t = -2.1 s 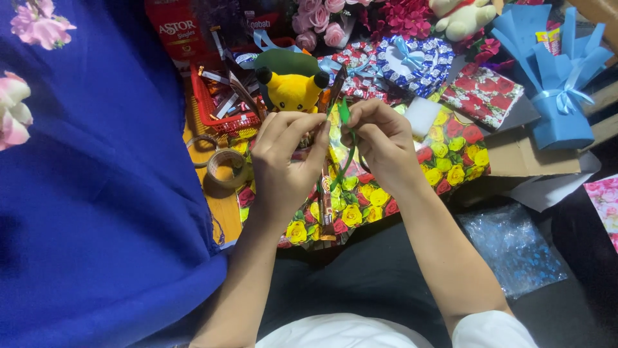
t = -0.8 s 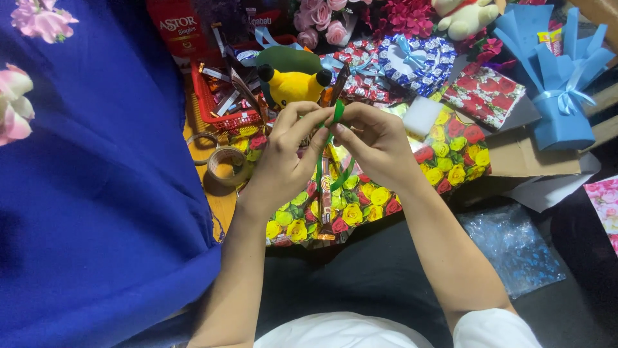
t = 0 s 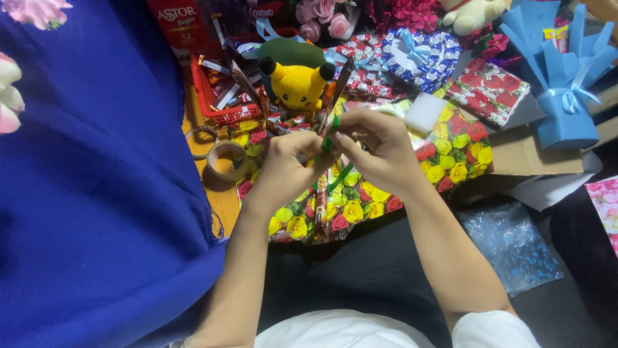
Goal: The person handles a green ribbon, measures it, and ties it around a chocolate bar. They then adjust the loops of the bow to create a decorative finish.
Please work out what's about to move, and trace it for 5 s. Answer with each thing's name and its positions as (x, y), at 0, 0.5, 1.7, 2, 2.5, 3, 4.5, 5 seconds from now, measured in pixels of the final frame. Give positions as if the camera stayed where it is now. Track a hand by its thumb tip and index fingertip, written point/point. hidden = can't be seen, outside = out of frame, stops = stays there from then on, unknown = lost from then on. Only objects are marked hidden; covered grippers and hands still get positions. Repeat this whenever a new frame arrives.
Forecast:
green satin ribbon: (328, 144) (329, 153) (329, 154) (330, 172) (328, 178) (327, 183) stops
left hand: (340, 154)/(333, 158) (323, 149)/(341, 135) (263, 140)/(249, 124) (247, 166)/(229, 155) (233, 179)/(220, 174) (226, 192)/(214, 188) (330, 211)/(329, 196) (312, 192)/(324, 176)
right hand: (335, 132)/(325, 124) (339, 146)/(324, 139) (371, 151)/(366, 151) (401, 158)/(397, 158) (430, 171)/(426, 170) (439, 185)/(434, 185) (331, 189)/(328, 184) (334, 189)/(329, 184)

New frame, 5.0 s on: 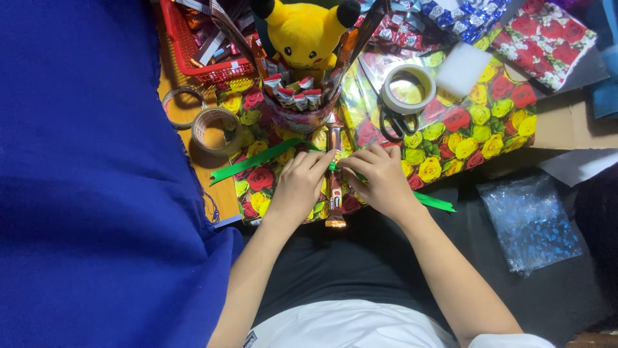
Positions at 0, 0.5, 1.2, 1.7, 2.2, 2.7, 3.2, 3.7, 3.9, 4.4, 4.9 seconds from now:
left hand: (319, 173)/(335, 154) (317, 176)/(325, 166) (327, 176)/(320, 175) (317, 180)/(317, 179) (312, 179)/(313, 181) (316, 179)/(313, 164) (327, 176)/(331, 164) (322, 177)/(327, 177) (320, 179)/(325, 178) (318, 179)/(322, 180) (319, 171)/(323, 171)

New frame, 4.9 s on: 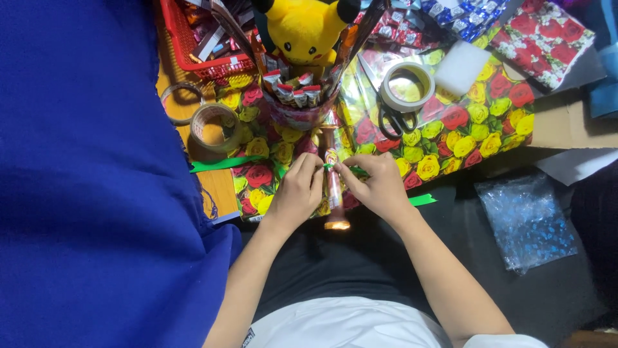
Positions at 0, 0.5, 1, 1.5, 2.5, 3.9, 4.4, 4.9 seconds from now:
green satin ribbon: (328, 166) (342, 174) (404, 138) (397, 144) (383, 117) (370, 115) (369, 123) (370, 126)
brown wrapped chocolate bar: (332, 175) (342, 182) (412, 154) (408, 161) (376, 148) (371, 157) stops
left hand: (319, 168)/(323, 168) (336, 172)/(331, 176) (392, 140)/(389, 149) (382, 137)/(385, 145) (369, 119)/(373, 128) (364, 124)/(371, 116) (371, 132)/(369, 112) (371, 128)/(369, 125)
right hand: (340, 167)/(341, 166) (347, 175)/(345, 179) (413, 130)/(421, 147) (431, 119)/(431, 144) (378, 123)/(377, 116) (379, 124)/(380, 97) (370, 128)/(365, 118) (372, 127)/(364, 124)

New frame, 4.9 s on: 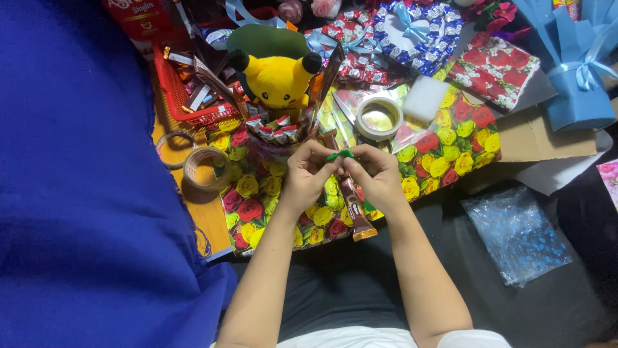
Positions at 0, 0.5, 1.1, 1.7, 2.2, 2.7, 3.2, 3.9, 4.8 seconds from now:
green satin ribbon: (342, 155) (340, 159) (343, 161) (344, 174) (301, 193) (302, 191) (310, 186) (300, 195) (298, 197)
brown wrapped chocolate bar: (347, 186) (348, 177) (349, 172) (347, 192) (312, 198) (308, 204) (321, 195) (306, 207) (311, 205)
left hand: (343, 156)/(341, 154) (345, 160)/(342, 159) (340, 160)/(343, 167) (338, 164)/(334, 169) (300, 191)/(295, 195) (287, 192)/(285, 195) (288, 192)/(284, 201) (279, 193)/(276, 194) (279, 203)/(270, 188)
right hand: (343, 155)/(336, 153) (351, 145)/(342, 151) (344, 146)/(343, 149) (347, 183)/(339, 180) (311, 189)/(303, 194) (321, 176)/(311, 176) (342, 169)/(333, 172) (317, 182)/(313, 178) (326, 190)/(315, 184)

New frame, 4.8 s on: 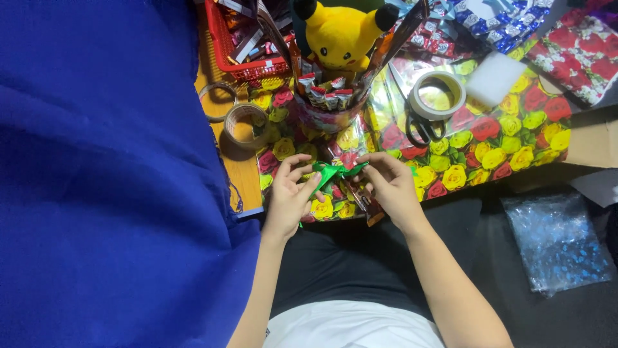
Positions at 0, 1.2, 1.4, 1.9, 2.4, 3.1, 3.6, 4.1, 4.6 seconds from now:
left hand: (319, 174)/(311, 158) (318, 173)/(318, 162) (321, 173)/(319, 163) (312, 174)/(307, 162) (309, 172)/(309, 160) (302, 170)/(304, 160) (303, 168)/(304, 161) (306, 172)/(306, 166) (312, 172)/(311, 166)
right hand: (369, 168)/(358, 160) (372, 171)/(360, 156) (373, 169)/(364, 153) (370, 168)/(369, 153) (374, 165)/(373, 153) (373, 162)/(372, 152) (375, 163)/(374, 153) (375, 160)/(369, 157) (376, 166)/(363, 156)

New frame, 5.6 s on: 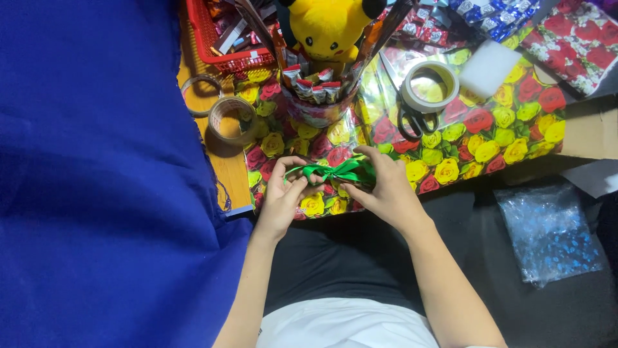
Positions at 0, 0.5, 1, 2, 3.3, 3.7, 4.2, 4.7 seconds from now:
green satin ribbon: (333, 173) (338, 164) (343, 155) (362, 156) (346, 154) (342, 157) (339, 170) (346, 171)
brown wrapped chocolate bar: (338, 177) (340, 170) (346, 161) (362, 154) (335, 162) (331, 162) (331, 167) (336, 173)
left hand: (305, 177)/(305, 161) (297, 175)/(293, 157) (303, 178)/(297, 161) (342, 196)/(329, 176) (341, 161)/(339, 143) (346, 163)/(335, 147) (337, 169)/(327, 165) (350, 174)/(337, 165)
right hand: (344, 187)/(353, 147) (349, 181)/(376, 141) (346, 168)/(393, 130) (365, 169)/(413, 144) (360, 198)/(360, 167) (349, 183)/(350, 169) (373, 169)/(372, 152) (395, 163)/(395, 148)

